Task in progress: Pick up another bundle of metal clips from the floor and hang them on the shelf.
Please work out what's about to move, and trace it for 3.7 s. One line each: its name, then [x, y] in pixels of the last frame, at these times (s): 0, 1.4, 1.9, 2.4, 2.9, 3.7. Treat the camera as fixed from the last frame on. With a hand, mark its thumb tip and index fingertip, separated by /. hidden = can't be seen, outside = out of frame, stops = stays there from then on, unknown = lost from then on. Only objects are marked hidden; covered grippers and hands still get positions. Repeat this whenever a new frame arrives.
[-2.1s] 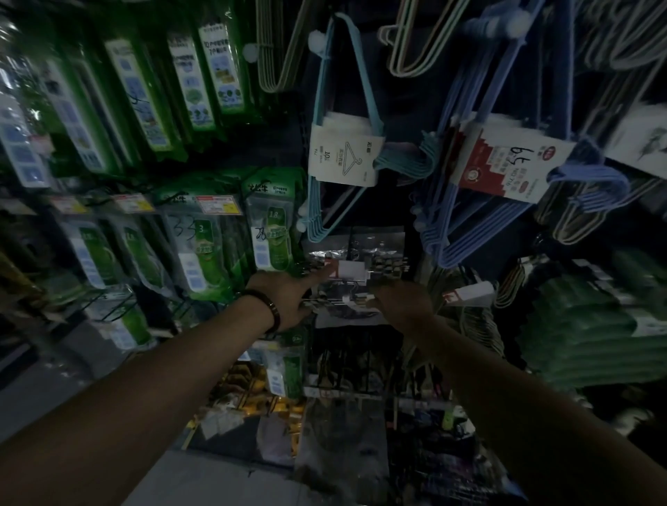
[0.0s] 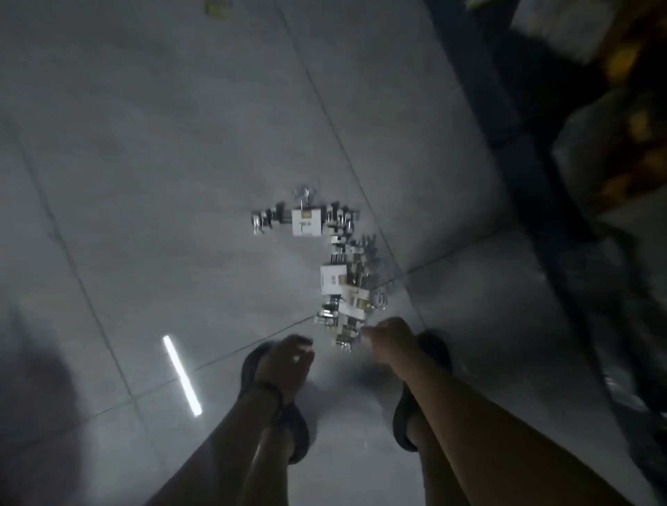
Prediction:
bundle of metal clip hangers: [354, 303] [298, 309] [288, 331] [306, 346] hidden hidden
bundle of metal clip hangers: [335, 278] [335, 278] [322, 279] [375, 268] hidden hidden
left hand: [308, 351]/[311, 341] [296, 312]/[282, 310] [284, 323]/[271, 331] [310, 323]/[292, 325] unknown
right hand: [358, 334]/[368, 346] [355, 274]/[361, 287] [326, 278]/[329, 290] [378, 265]/[384, 272] unknown

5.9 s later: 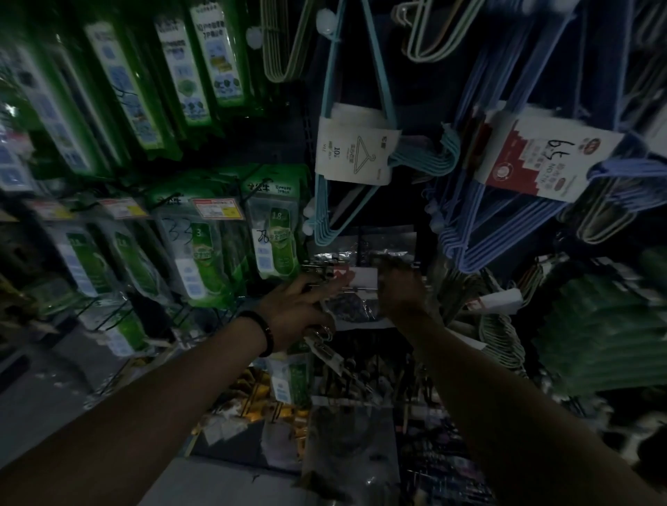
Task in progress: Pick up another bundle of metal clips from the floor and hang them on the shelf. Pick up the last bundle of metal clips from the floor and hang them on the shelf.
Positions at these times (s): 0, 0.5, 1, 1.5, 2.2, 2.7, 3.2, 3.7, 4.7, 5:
bundle of metal clip hangers: [325, 352] [341, 351] [354, 353] [362, 350] [368, 313] [360, 296] hidden hidden hidden hidden
hinged price tag holder: [357, 278] [356, 277] [357, 278] [355, 278] [359, 275] [357, 280] [357, 296] stops
left hand: [306, 326]/[331, 330] [322, 324]/[342, 327] [330, 326]/[344, 327] [340, 339]/[351, 288] [330, 327]/[354, 283] [327, 338]/[351, 299] outside/[205, 503] outside outside outside
right hand: [382, 289]/[382, 281] [374, 317]/[373, 324] [355, 351]/[361, 335] [372, 341]/[371, 328] [385, 302]/[386, 297] [374, 300]/[389, 279] unknown

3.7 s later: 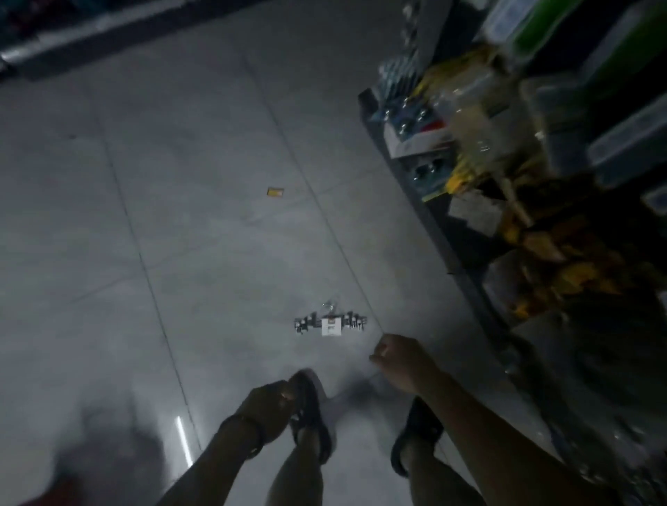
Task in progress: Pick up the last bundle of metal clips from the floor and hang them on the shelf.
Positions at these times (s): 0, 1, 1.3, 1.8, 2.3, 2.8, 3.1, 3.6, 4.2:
bundle of metal clip hangers: [331, 326] [329, 333] [342, 314] [464, 268] outside outside outside outside outside
left hand: [292, 398]/[291, 402] [319, 341]/[313, 340] [335, 318]/[320, 320] [452, 243]/[413, 241] outside unknown
right hand: [368, 357]/[375, 357] [338, 337]/[342, 328] [342, 310]/[346, 307] [466, 236]/[469, 240] outside unknown

